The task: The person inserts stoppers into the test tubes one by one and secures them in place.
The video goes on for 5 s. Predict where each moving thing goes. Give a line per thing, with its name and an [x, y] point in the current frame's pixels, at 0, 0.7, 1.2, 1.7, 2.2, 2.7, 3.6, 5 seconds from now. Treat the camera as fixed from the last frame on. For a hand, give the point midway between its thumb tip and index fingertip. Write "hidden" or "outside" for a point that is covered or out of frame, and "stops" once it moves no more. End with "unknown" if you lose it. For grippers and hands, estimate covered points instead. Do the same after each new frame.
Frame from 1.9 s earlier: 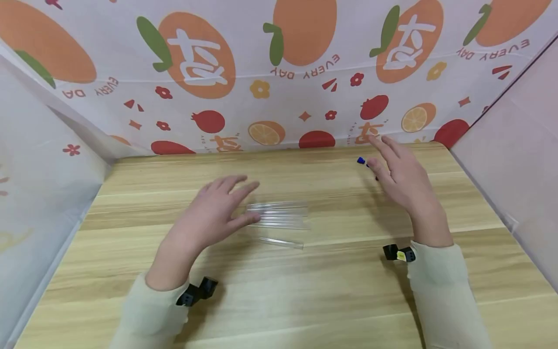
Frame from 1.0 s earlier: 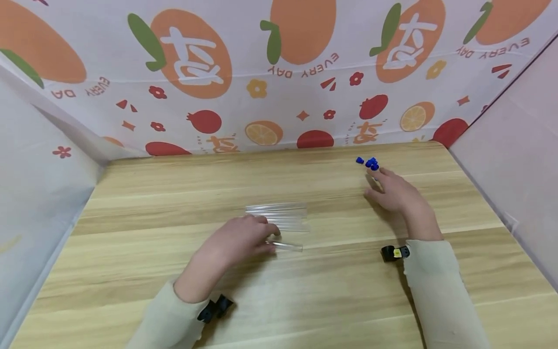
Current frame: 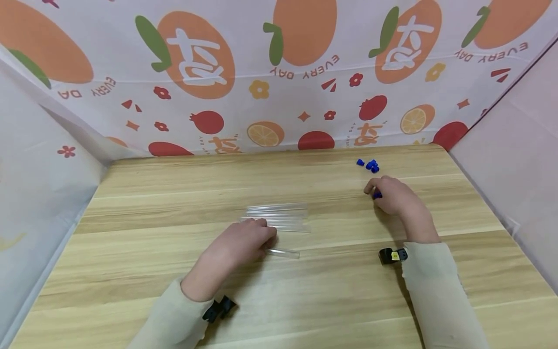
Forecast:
clear test tube: [275, 251] [280, 243] [284, 229] [290, 218] [287, 214] [291, 219] [292, 222] [284, 229]
blue stopper: [377, 194] [368, 191] [358, 189] [349, 180] [339, 175] [328, 179] [317, 182] [307, 192]
left hand: [247, 252] [256, 243] [276, 230] [277, 222] [279, 213] [282, 218] [288, 220] [286, 221]
right hand: [357, 196] [348, 194] [340, 190] [331, 182] [329, 171] [318, 175] [305, 181] [296, 194]

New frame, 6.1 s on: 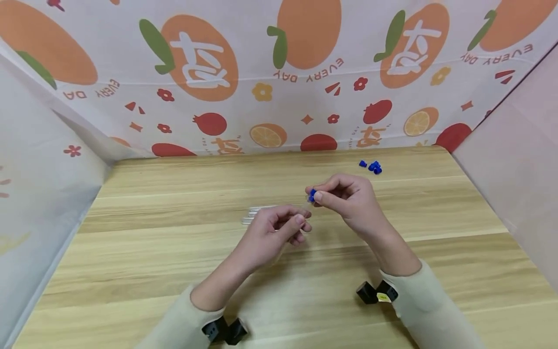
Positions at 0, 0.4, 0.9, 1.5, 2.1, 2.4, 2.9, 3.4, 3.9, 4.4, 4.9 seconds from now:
clear test tube: [304, 209] [305, 222] [304, 209] [308, 220] [306, 219] [307, 214] [287, 194] [276, 184] [266, 180] [272, 186] [271, 182]
blue stopper: [312, 195] [325, 184] [322, 187] [325, 184] [322, 188] [322, 180] [291, 158] [278, 151] [266, 151] [276, 161] [277, 155]
left hand: [294, 218] [299, 223] [292, 224] [297, 224] [294, 233] [296, 226] [273, 195] [263, 184] [251, 178] stops
right hand: [301, 194] [314, 178] [311, 187] [314, 178] [310, 188] [307, 178] [286, 187] [265, 186] [256, 178] stops

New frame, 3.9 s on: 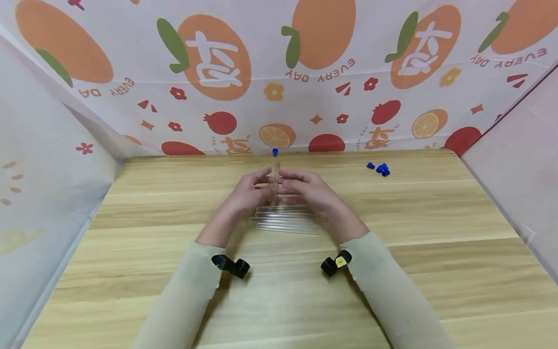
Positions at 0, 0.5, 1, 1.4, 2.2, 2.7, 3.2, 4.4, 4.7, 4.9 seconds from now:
blue stopper: [276, 151] [285, 161] [286, 155] [282, 154] [277, 155] stops
blue stopper: [371, 166] [371, 166] [371, 166] [371, 166] [371, 166] [371, 165] [371, 164] [367, 177] stops
left hand: [260, 178] [262, 180] [262, 177] [262, 176] [259, 178] [256, 177] [275, 215] [279, 231] stops
right hand: [266, 178] [266, 180] [267, 180] [265, 179] [259, 184] [321, 157] [346, 170] [346, 176] stops

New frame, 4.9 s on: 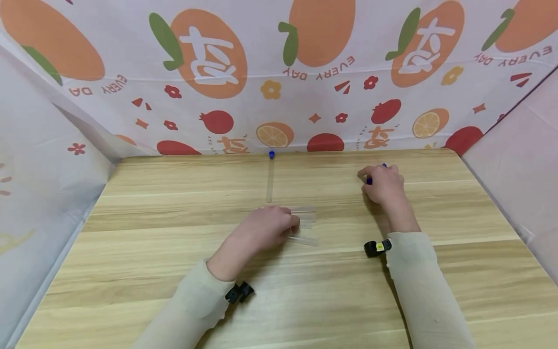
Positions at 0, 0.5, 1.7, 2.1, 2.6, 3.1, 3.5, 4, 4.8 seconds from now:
clear test tube: [294, 238] [297, 233] [301, 208] [302, 208] [302, 206] [301, 206] [301, 207] [301, 208] [299, 192]
blue stopper: [369, 180] [369, 173] [325, 166] [324, 163] [322, 162] [321, 162] [322, 165] [319, 165] [314, 171]
left hand: [276, 233] [280, 231] [296, 204] [297, 206] [299, 204] [299, 201] [300, 201] [300, 200] [292, 195]
right hand: [348, 179] [347, 175] [312, 161] [312, 158] [309, 157] [310, 159] [312, 162] [310, 163] [305, 170]

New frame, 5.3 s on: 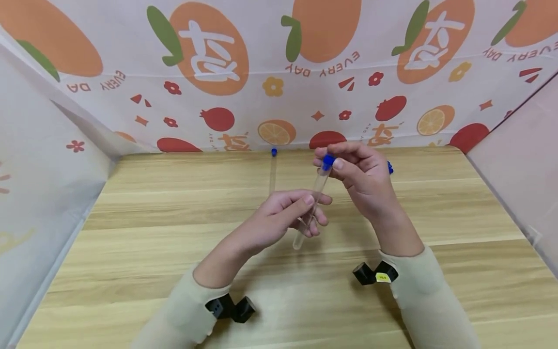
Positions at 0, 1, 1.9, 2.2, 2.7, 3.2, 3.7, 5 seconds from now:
clear test tube: [311, 206] [309, 198] [310, 195] [310, 196] [311, 196] [290, 181] [293, 184] [296, 186]
blue stopper: [328, 162] [333, 155] [334, 159] [328, 155] [327, 154] [292, 141] [291, 147] [292, 160]
left hand: [308, 201] [304, 196] [301, 202] [302, 199] [300, 199] [280, 180] [279, 181] [280, 189]
right hand: [319, 156] [321, 152] [323, 154] [315, 150] [311, 153] [289, 173] [282, 180] [283, 188]

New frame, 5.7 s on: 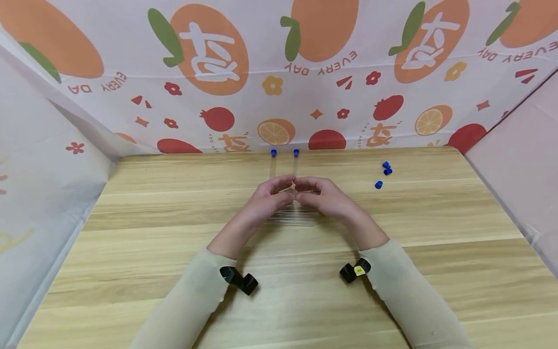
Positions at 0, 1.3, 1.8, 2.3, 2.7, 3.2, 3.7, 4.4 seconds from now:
left hand: [279, 185] [281, 183] [281, 182] [277, 177] [274, 177] [271, 208] [269, 226] [267, 230]
right hand: [280, 188] [281, 185] [281, 186] [282, 183] [301, 174] [341, 175] [348, 180] [349, 184]

